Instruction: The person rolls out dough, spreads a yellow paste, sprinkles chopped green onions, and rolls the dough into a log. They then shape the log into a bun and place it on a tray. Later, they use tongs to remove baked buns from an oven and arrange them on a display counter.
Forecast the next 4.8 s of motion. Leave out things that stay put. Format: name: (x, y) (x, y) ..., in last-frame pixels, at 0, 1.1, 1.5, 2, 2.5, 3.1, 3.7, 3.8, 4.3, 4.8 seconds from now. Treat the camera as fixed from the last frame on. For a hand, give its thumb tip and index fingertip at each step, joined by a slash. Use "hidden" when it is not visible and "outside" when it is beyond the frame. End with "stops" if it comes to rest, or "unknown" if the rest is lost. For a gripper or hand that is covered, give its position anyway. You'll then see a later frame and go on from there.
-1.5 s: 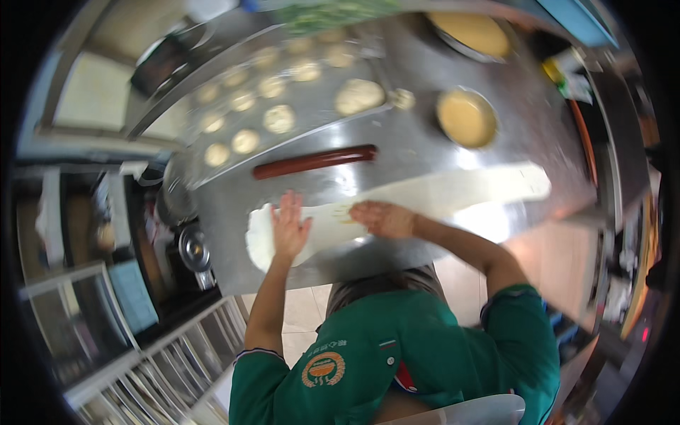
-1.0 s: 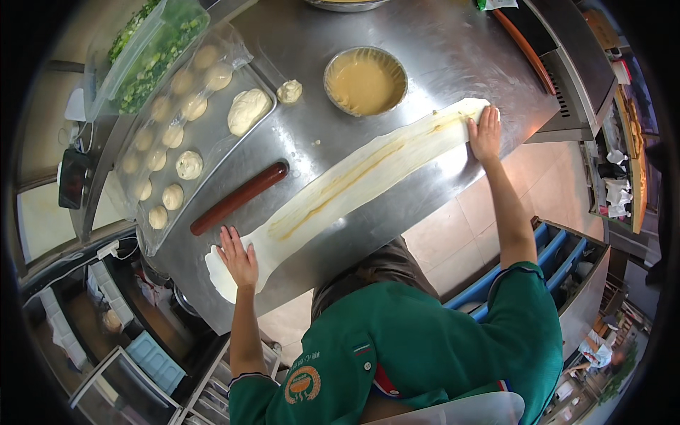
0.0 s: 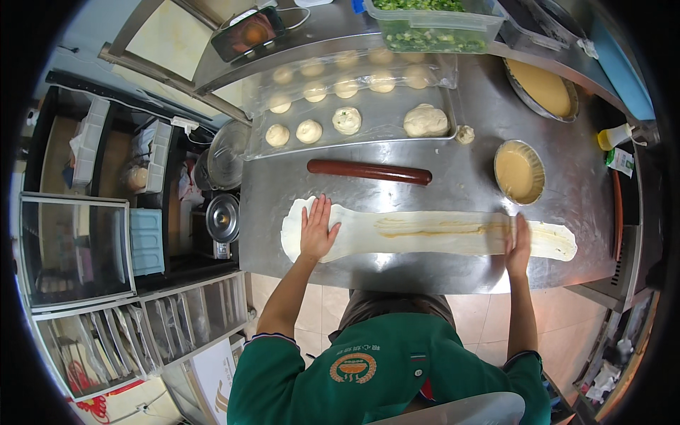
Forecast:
left hand: (338, 225)/(327, 200) (326, 219)/(319, 197) (328, 221)/(321, 199) (330, 221)/(322, 199) (334, 222)/(326, 199) (340, 223)/(328, 198) (302, 236)/(290, 212) stops
right hand: (510, 233)/(519, 214) (441, 250)/(464, 218) (560, 238)/(580, 236) (397, 247)/(422, 215) (441, 227)/(472, 206) (491, 229)/(507, 214) (506, 176)/(503, 176) (472, 191)/(478, 179) (356, 244)/(384, 213) (437, 210)/(445, 190)

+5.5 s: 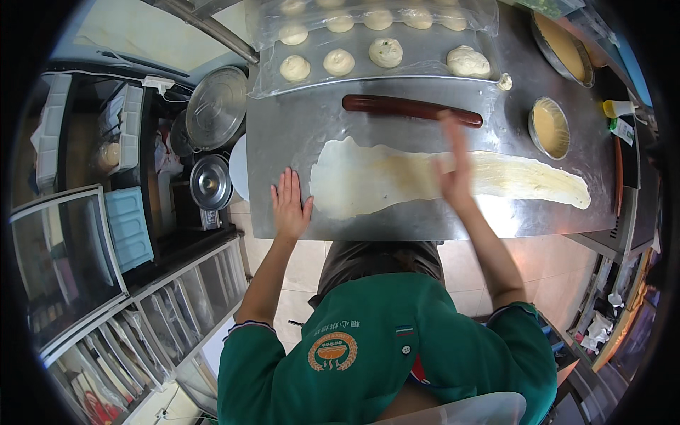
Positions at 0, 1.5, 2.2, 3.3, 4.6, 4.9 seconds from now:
left hand: (312, 195)/(294, 170) (330, 188)/(328, 167) (331, 187)/(331, 185) (366, 217)/(361, 184) (402, 175)/(398, 151) (435, 135)/(432, 110)
right hand: (432, 158)/(442, 130) (401, 211)/(407, 166) (346, 229)/(345, 187) (429, 190)/(460, 157) (554, 188)/(573, 187) (548, 199)/(565, 182)

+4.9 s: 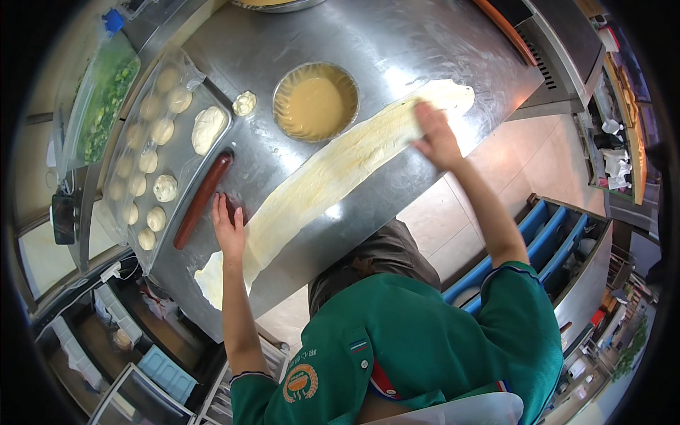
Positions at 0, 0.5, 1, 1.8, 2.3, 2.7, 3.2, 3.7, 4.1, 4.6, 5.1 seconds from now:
handful of chopped green onions: hidden hidden hidden hidden hidden hidden (84, 85) (65, 264) (218, 282) (272, 212) (315, 172)
clear plastic lid with blue clip: (89, 90) (89, 90) (89, 90) (89, 90) (77, 85) (66, 111) (85, 92) stops
left hand: (240, 209)/(222, 193) (306, 166)/(285, 135) (254, 275)/(232, 249) (183, 253)/(169, 249) (81, 115)/(61, 132) (78, 131)/(50, 162) (125, 179)/(90, 178) (232, 275)/(206, 262) (251, 287)/(211, 272) (261, 229)/(229, 198) (250, 218)/(221, 191)
right hand: (411, 140)/(417, 104) (382, 142)/(402, 99) (286, 234)/(285, 188) (229, 262)/(211, 254) (86, 76)/(89, 66) (93, 120)/(103, 114) (117, 56)/(112, 45) (105, 184)/(97, 171) (240, 278)/(226, 273) (336, 158)/(336, 149) (429, 101)/(429, 90)

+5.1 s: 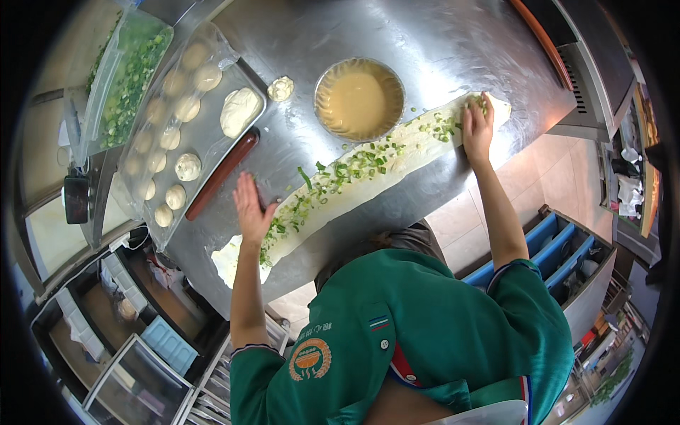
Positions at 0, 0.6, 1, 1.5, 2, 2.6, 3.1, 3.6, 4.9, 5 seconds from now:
large piece of dough: (356, 176) (356, 176) (366, 161) (363, 164) (359, 156) (352, 157) (342, 174) (322, 183) (311, 199) (309, 202)
handful of chopped green onions: (353, 172) (315, 193) stops
left hand: (275, 203)/(248, 175) (379, 170)/(375, 124) (429, 152)/(419, 109) (399, 175)/(391, 130) unknown
right hand: (467, 110)/(468, 99) (476, 112)/(477, 98) (489, 107)/(488, 105) (477, 117)/(486, 95) (502, 105)/(501, 101) (494, 112)/(495, 111) (478, 118)/(481, 110) (438, 154)/(433, 127) (373, 188)/(367, 158) (369, 190)/(363, 159)

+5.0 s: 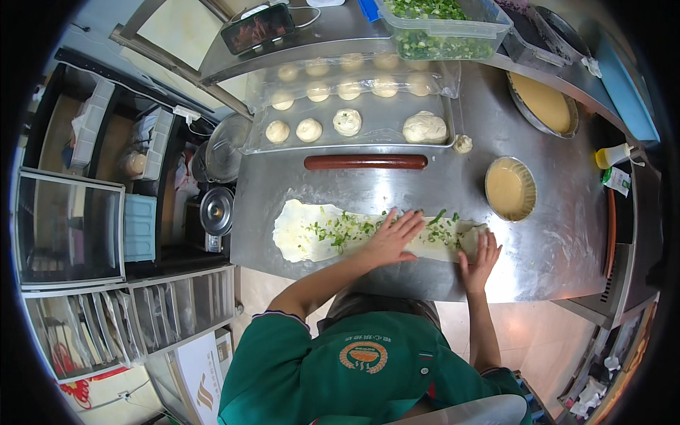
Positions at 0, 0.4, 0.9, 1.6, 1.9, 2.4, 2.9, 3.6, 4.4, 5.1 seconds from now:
large piece of dough: (377, 235) (371, 234) (357, 234) (344, 232) (324, 230) (322, 236) (306, 231) (309, 233) (279, 227) (281, 249)
left hand: (416, 260)/(423, 221) (389, 251)/(391, 211) (359, 245)/(365, 208) (349, 238)/(348, 201) (342, 268)/(355, 236) (314, 250)/(321, 215) (312, 251)/(311, 211) (304, 249)/(311, 222) (280, 205)/(282, 182) (272, 258)/(284, 241)
right hand: (456, 257)/(476, 233) (440, 251)/(444, 238) (403, 249)/(427, 225) (379, 248)/(391, 223) (352, 251)/(361, 223) (343, 246)/(353, 221) (312, 241)/(315, 220) (315, 237)/(330, 215) (276, 237)/(285, 214) (289, 265)/(290, 246)

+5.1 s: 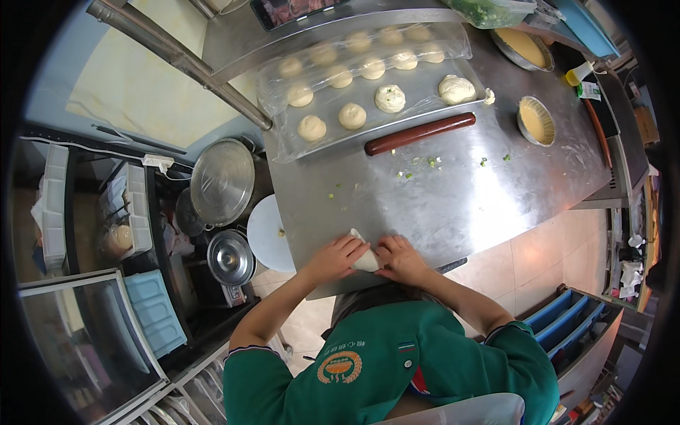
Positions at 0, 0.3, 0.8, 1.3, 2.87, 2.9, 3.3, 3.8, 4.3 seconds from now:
large piece of dough: (364, 256) (396, 211) (396, 219) (394, 220) (420, 220) (421, 219) (416, 219) (418, 220) (426, 214)
left hand: (356, 271)/(366, 246) (392, 242)/(402, 219) (371, 234)/(370, 211) (368, 226)/(371, 225) (413, 213)/(414, 194) (413, 212)/(415, 194) (408, 214)/(414, 197) (441, 231)/(435, 209) (412, 243)/(412, 220)
right hand: (381, 269)/(376, 248) (419, 221)/(412, 203) (421, 217)/(418, 207) (420, 216)/(415, 212) (424, 214)/(420, 209) (426, 213)/(421, 207) (450, 193)/(450, 179) (454, 213)/(449, 204) (419, 234)/(425, 208)

